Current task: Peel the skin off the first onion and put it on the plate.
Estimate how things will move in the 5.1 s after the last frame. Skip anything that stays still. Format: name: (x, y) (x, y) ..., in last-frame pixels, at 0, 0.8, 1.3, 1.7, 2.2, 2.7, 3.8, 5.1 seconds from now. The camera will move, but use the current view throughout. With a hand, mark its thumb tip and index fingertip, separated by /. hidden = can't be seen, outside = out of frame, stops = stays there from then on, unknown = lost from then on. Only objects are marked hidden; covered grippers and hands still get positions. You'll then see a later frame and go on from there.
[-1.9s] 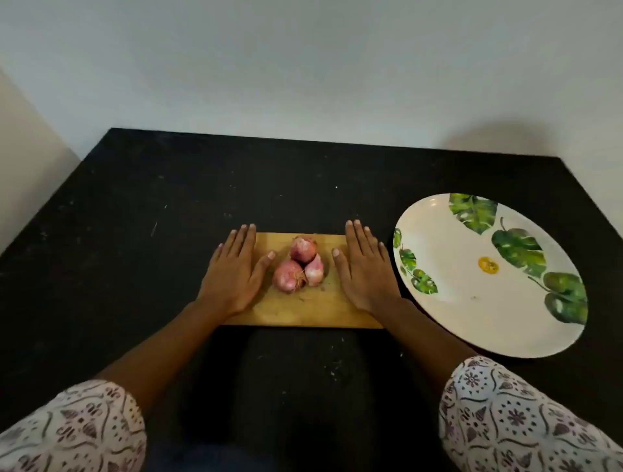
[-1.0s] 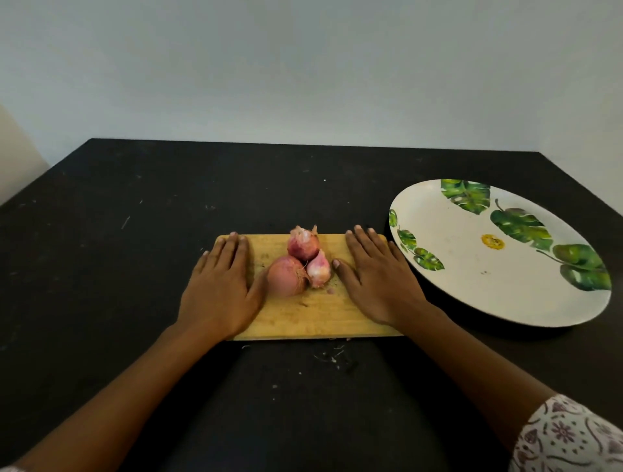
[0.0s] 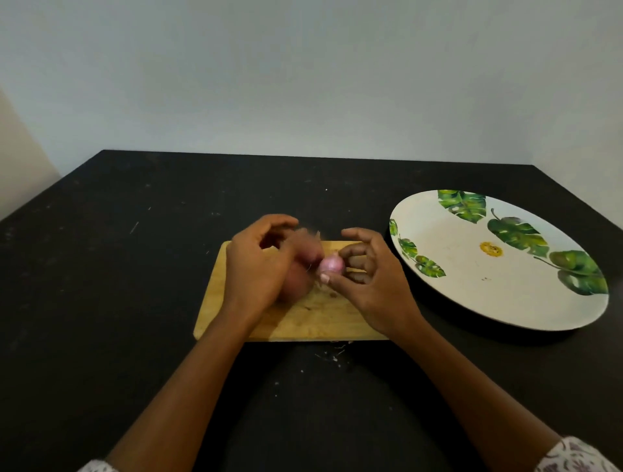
small pink onion: (331, 267) (332, 267) (334, 270) (333, 271) (343, 267) (337, 254) (339, 255) (353, 257)
left hand: (302, 230)/(301, 220) (328, 263)/(331, 247) (328, 261)/(320, 215) (323, 262)/(312, 248) (329, 255)/(325, 244) (323, 249)/(323, 224) (334, 233)/(336, 218) (348, 248)/(348, 224)
right hand: (319, 278)/(338, 233) (318, 288)/(324, 253) (320, 290)/(320, 261) (319, 289)/(321, 261) (318, 274)/(340, 253) (338, 253)/(332, 239) (349, 247)/(334, 244) (360, 224)/(337, 259)

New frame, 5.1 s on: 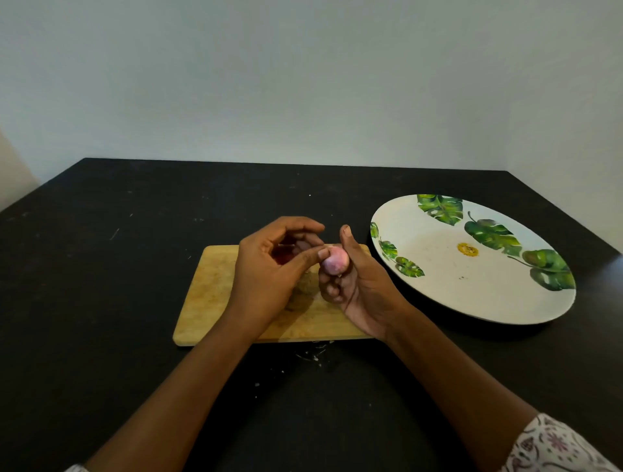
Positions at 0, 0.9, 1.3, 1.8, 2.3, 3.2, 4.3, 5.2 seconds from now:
small pink onion: (335, 260) (325, 253) (331, 257) (327, 249) (323, 252) (327, 253) (328, 263) (324, 256)
left hand: (325, 248)/(324, 224) (308, 239)/(302, 219) (319, 248)/(312, 213) (304, 242)/(301, 219) (309, 246)/(306, 220) (303, 243)/(300, 229) (316, 260)/(316, 241) (323, 256)/(312, 228)
right hand: (338, 225)/(316, 259) (327, 240)/(303, 249) (338, 232)/(312, 261) (330, 246)/(315, 235) (331, 242)/(302, 248) (315, 265)/(324, 242) (327, 238)/(322, 270) (329, 248)/(310, 244)

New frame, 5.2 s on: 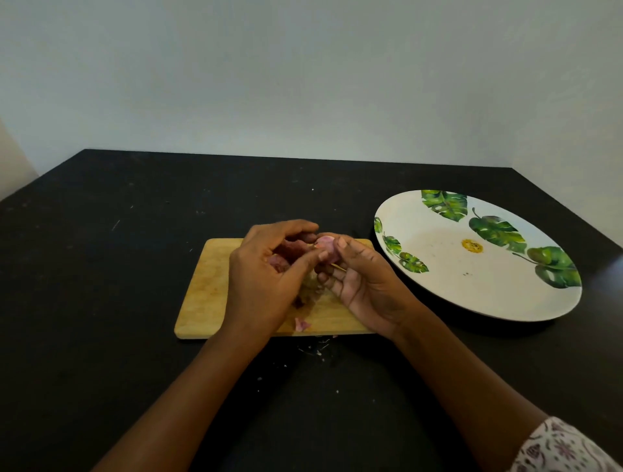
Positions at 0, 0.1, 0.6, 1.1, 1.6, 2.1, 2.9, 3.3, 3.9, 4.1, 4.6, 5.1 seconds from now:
small pink onion: (328, 249) (329, 249) (330, 258) (327, 256) (328, 261) (327, 261) (328, 260) (332, 254) (330, 245) (330, 254) (349, 269) (342, 263)
left hand: (327, 249)/(316, 220) (326, 253)/(318, 221) (322, 250)/(320, 218) (319, 247)/(305, 213) (326, 250)/(309, 222) (322, 249)/(315, 229) (318, 247)/(297, 217) (325, 255)/(292, 209) (314, 243)/(308, 221) (320, 247)/(312, 217) (348, 266)/(347, 233) (334, 257)/(336, 232)
right hand: (333, 241)/(313, 237) (333, 238)/(309, 241) (334, 237)/(302, 254) (330, 255)/(314, 247) (327, 275)/(327, 249) (318, 276)/(328, 249) (313, 281)/(330, 246) (312, 269)/(335, 242) (339, 241)/(322, 234) (337, 234)/(312, 248) (330, 236)/(309, 265) (342, 232)/(317, 265)

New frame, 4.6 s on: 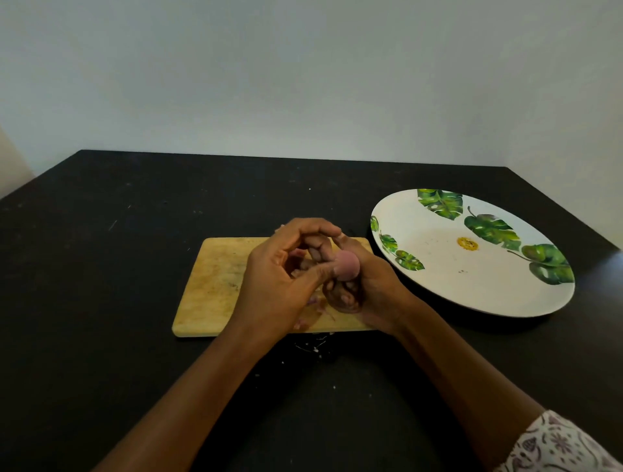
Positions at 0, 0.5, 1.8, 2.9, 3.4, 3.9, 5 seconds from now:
small pink onion: (346, 266) (338, 260) (321, 256) (329, 244) (323, 249) (334, 240) (332, 244)
left hand: (344, 263)/(343, 230) (331, 255)/(332, 229) (305, 248)/(309, 222) (300, 244)/(317, 228) (316, 254)/(310, 231) (316, 256)/(325, 236) (327, 258)/(323, 228)
right hand: (327, 234)/(306, 263) (338, 230)/(314, 263) (325, 263)/(299, 246) (339, 237)/(314, 236) (326, 250)/(309, 233) (344, 233)/(319, 228) (343, 246)/(310, 243)

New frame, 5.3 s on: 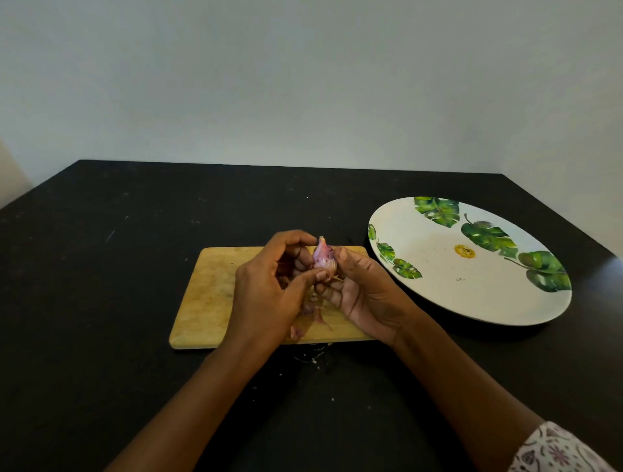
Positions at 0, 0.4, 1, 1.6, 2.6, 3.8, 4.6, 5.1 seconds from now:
left hand: (326, 270)/(321, 238) (326, 269)/(323, 241) (322, 270)/(311, 236) (327, 275)/(313, 231) (318, 268)/(304, 226) (312, 269)/(324, 252) (276, 237)/(268, 224) (323, 266)/(327, 247)
right hand: (336, 251)/(305, 252) (337, 253)/(305, 255) (336, 254)/(310, 251) (329, 263)/(309, 251) (331, 258)/(314, 247) (319, 270)/(316, 248) (315, 271)/(311, 256) (320, 258)/(313, 259)

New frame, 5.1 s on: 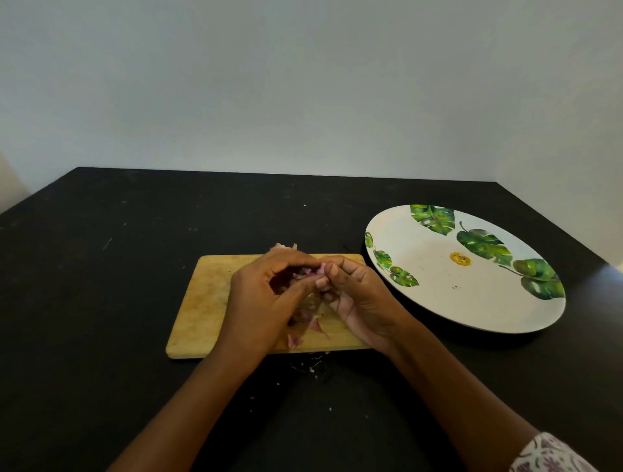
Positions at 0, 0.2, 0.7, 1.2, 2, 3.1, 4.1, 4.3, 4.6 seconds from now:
left hand: (321, 276)/(325, 257) (319, 278)/(322, 257) (327, 279)/(319, 243) (323, 274)/(319, 241) (309, 273)/(310, 245) (309, 272)/(312, 251) (310, 272)/(301, 246) (313, 274)/(302, 248) (313, 275)/(307, 254)
right hand: (317, 267)/(311, 268) (317, 258)/(310, 271) (332, 256)/(309, 271) (328, 257)/(314, 275) (317, 257)/(308, 270) (318, 261)/(307, 270) (329, 261)/(308, 262) (323, 268)/(308, 264) (325, 276)/(310, 261)

